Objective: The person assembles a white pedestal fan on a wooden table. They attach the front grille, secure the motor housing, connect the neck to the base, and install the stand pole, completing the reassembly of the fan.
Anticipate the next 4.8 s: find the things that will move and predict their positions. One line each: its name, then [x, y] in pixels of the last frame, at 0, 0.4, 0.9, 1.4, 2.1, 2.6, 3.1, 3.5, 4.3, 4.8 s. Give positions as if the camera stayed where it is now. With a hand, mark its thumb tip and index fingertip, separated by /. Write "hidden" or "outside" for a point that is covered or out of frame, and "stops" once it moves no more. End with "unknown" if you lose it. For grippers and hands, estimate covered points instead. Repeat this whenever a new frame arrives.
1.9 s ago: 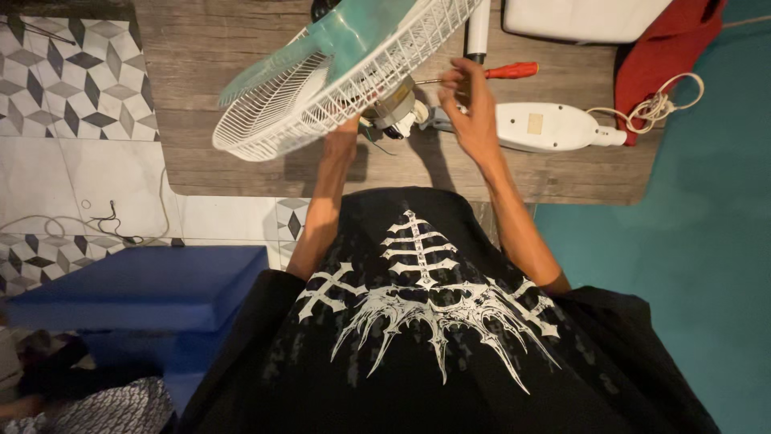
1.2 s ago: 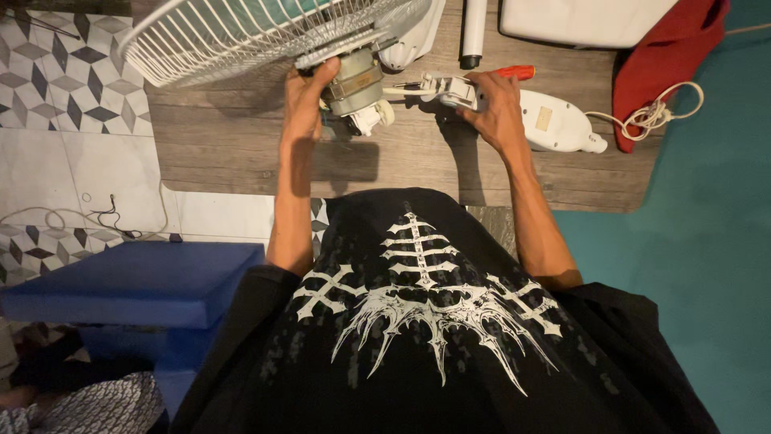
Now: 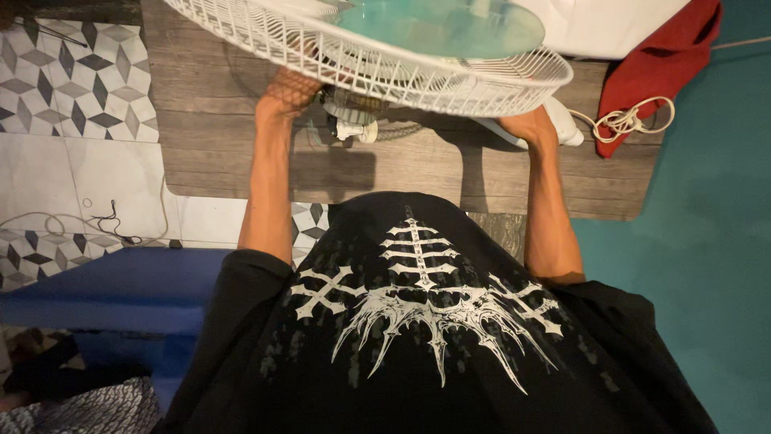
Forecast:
fan head with white grille, teal blades and motor: [367, 58] [368, 64] [365, 52] [367, 33] [364, 27] [366, 27] [374, 29] [362, 50] [348, 65] [343, 66]
white fan neck with control panel: [536, 121] [543, 118] [538, 115] [527, 119] [516, 118] [513, 117] [504, 109] [497, 111] [489, 114] [486, 119]
left hand: [312, 58]/[320, 59] [286, 62]/[294, 66] [321, 73]/[326, 85] [347, 64]/[346, 55] [358, 60]/[351, 46] [363, 56]/[364, 48] [371, 66]/[371, 64] [342, 81]/[338, 78] [332, 97]/[334, 86] [334, 92]/[329, 81]
right hand: [481, 110]/[489, 84] [490, 105]/[494, 87] [469, 103]/[481, 71] [450, 111]/[474, 73] [433, 106]/[458, 58] [433, 111]/[453, 67] [423, 116]/[440, 73] [411, 124]/[433, 80] [411, 130]/[416, 91] [407, 132]/[410, 93]

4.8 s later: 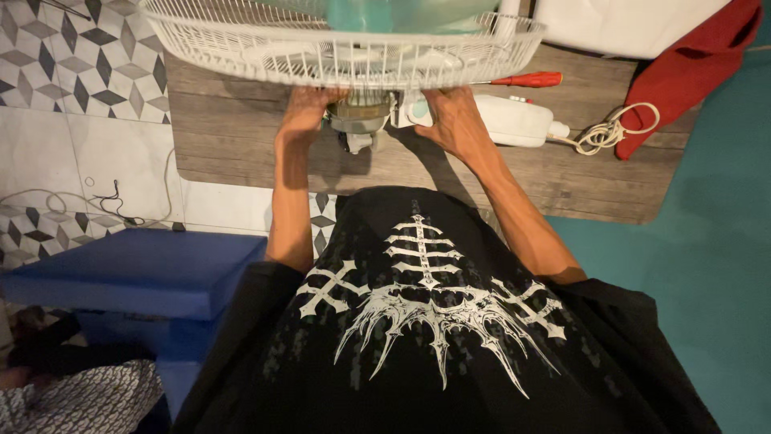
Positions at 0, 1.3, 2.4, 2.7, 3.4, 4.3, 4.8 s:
fan head with white grille, teal blades and motor: [354, 58] [346, 95] [336, 53] [335, 66] [344, 72] [350, 85] [352, 83]
white fan neck with control panel: [501, 121] [493, 102] [502, 118] [503, 124] [530, 121] [534, 121] [541, 102]
left hand: [344, 85]/[338, 73] [312, 126]/[305, 115] [331, 82]/[337, 73] [327, 75]/[342, 83] [328, 65]/[356, 73] [321, 77]/[358, 94] [320, 83]/[314, 98]
right hand: [418, 130]/[423, 90] [417, 150]/[420, 124] [407, 130]/[411, 86] [409, 132]/[401, 88] [411, 126]/[409, 82] [415, 124]/[417, 88] [426, 117]/[425, 78]

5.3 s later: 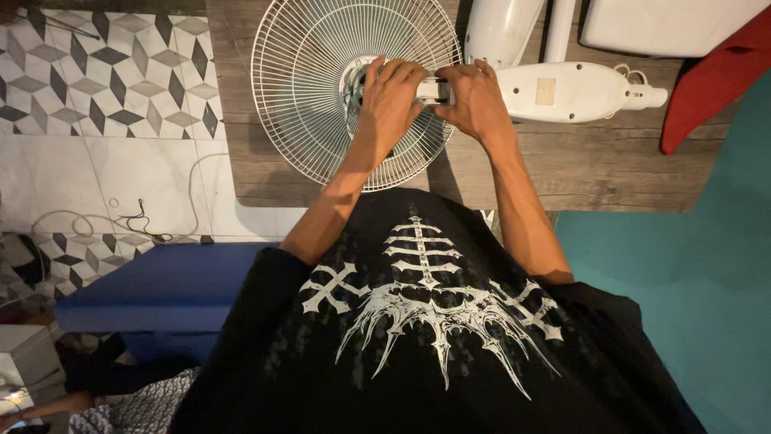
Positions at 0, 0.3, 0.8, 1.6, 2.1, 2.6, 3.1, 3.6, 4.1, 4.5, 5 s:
white fan neck with control panel: [546, 93] [553, 86] [554, 87] [553, 98] [564, 121] [564, 121] [564, 121] [557, 112] [567, 135] [563, 139] [552, 157]
white vented motor cover: [501, 27] [501, 27] [498, 21] [512, 21] [500, 61] [495, 78] [434, 58] [406, 53] [414, 71] [403, 69] [472, 80]
left hand: [422, 97]/[427, 71] [422, 99]/[428, 83] [425, 101]/[432, 85] [427, 83]/[427, 70] [404, 69]/[396, 77] [435, 49]/[431, 4] [423, 85]/outside [392, 69]/outside [397, 115]/[368, 18] [391, 107]/[357, 12] [448, 135]/[445, 31]
right hand: [437, 110]/[440, 74] [457, 63]/[470, 38] [472, 38]/outside [536, 15]/[538, 1] [549, 24]/[561, 38] [524, 27]/[528, 30] [499, 74]/[508, 8] [466, 123]/[476, 73] [459, 131]/[478, 85] [445, 128]/[478, 82] [462, 133]/[471, 83]

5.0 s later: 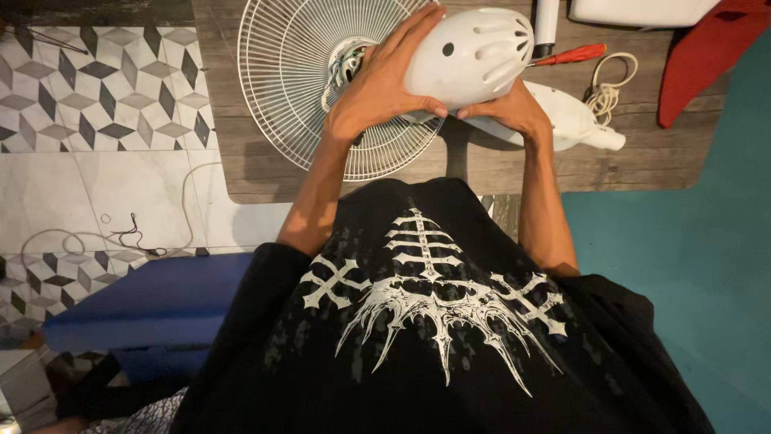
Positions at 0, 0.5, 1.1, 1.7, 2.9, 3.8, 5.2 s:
white fan neck with control panel: [548, 116] [510, 105] [510, 105] [510, 105] [539, 134] [539, 141] [518, 143]
white vented motor cover: [467, 57] [469, 56] [489, 40] [471, 42] [383, 61] [380, 65] [299, 61]
left hand: [446, 119]/[440, 12] [335, 102]/[331, 106] [374, 137]/[373, 140] [368, 71]/[382, 77] [375, 114]/[351, 13] [372, 125]/[354, 20] [249, 83]/[289, 56]
right hand: [461, 119]/[469, 68] [471, 105]/[482, 70] [481, 84]/[490, 50] [463, 93]/[473, 65] [461, 132]/[467, 86] [449, 138]/[462, 95] [440, 136]/[453, 97]

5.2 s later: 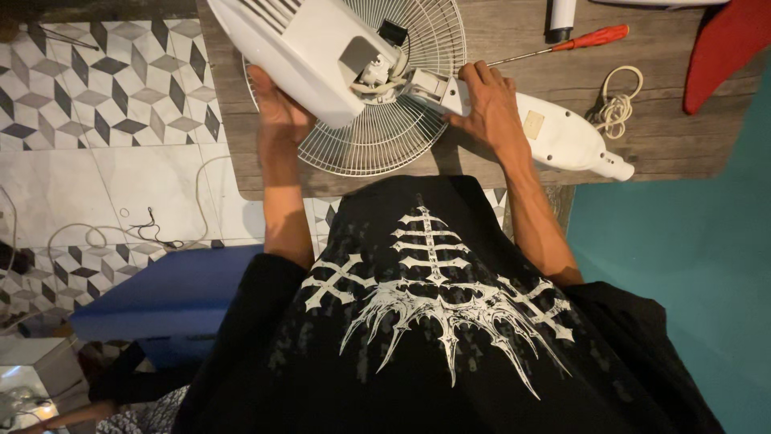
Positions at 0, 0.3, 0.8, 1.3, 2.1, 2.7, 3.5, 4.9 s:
white fan neck with control panel: [534, 128] [533, 130] [533, 139] [531, 130] [530, 125] [528, 116] [523, 141] [516, 154]
white vented motor cover: [301, 48] [303, 46] [327, 24] [327, 27] [343, 35] [302, 27] [376, 45] [418, 78]
left hand: [251, 74]/[290, 44] [252, 71]/[298, 29] [281, 28]/[318, 2] [272, 34]/[318, 16] [287, 37]/[330, 20] [255, 44]/[265, 1] [376, 110]/[325, 8] [317, 29]/[313, 22]
right hand: [448, 122]/[462, 80] [449, 124]/[458, 78] [410, 118]/[440, 71] [387, 107]/[408, 55] [403, 83]/[407, 66] [409, 81]/[403, 39] [422, 114]/[425, 70] [420, 131]/[439, 89]

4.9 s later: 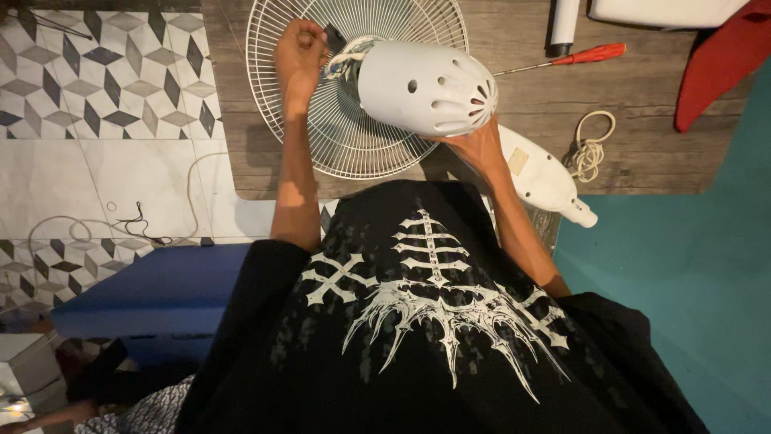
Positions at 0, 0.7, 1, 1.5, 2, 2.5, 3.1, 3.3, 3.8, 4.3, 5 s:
white fan neck with control panel: [520, 165] [520, 165] [520, 165] [520, 165] [520, 165] [511, 166] [524, 158] [542, 125] [563, 76] stops
white vented motor cover: [425, 88] [434, 83] [438, 81] [412, 84] [394, 78] [384, 74] [383, 64] [384, 58] stops
left hand: [327, 35]/[323, 28] [366, 68]/[363, 61] [373, 83]/[370, 54] [363, 75]/[364, 57] [327, 69]/[340, 41] [329, 58]/[349, 34] [327, 54]/[344, 35] [328, 56]/[343, 38] [382, 98]/[364, 21] [390, 113]/[382, 18] [392, 109]/[374, 24]
right hand: [425, 139]/[445, 99] [428, 133]/[441, 109] [425, 130]/[440, 101] [415, 130]/[428, 103] [399, 126]/[433, 70] [410, 132]/[433, 69] [426, 123]/[430, 85] [435, 109]/[433, 70] [451, 95]/[442, 59] [449, 93]/[441, 55] [443, 91]/[439, 52]

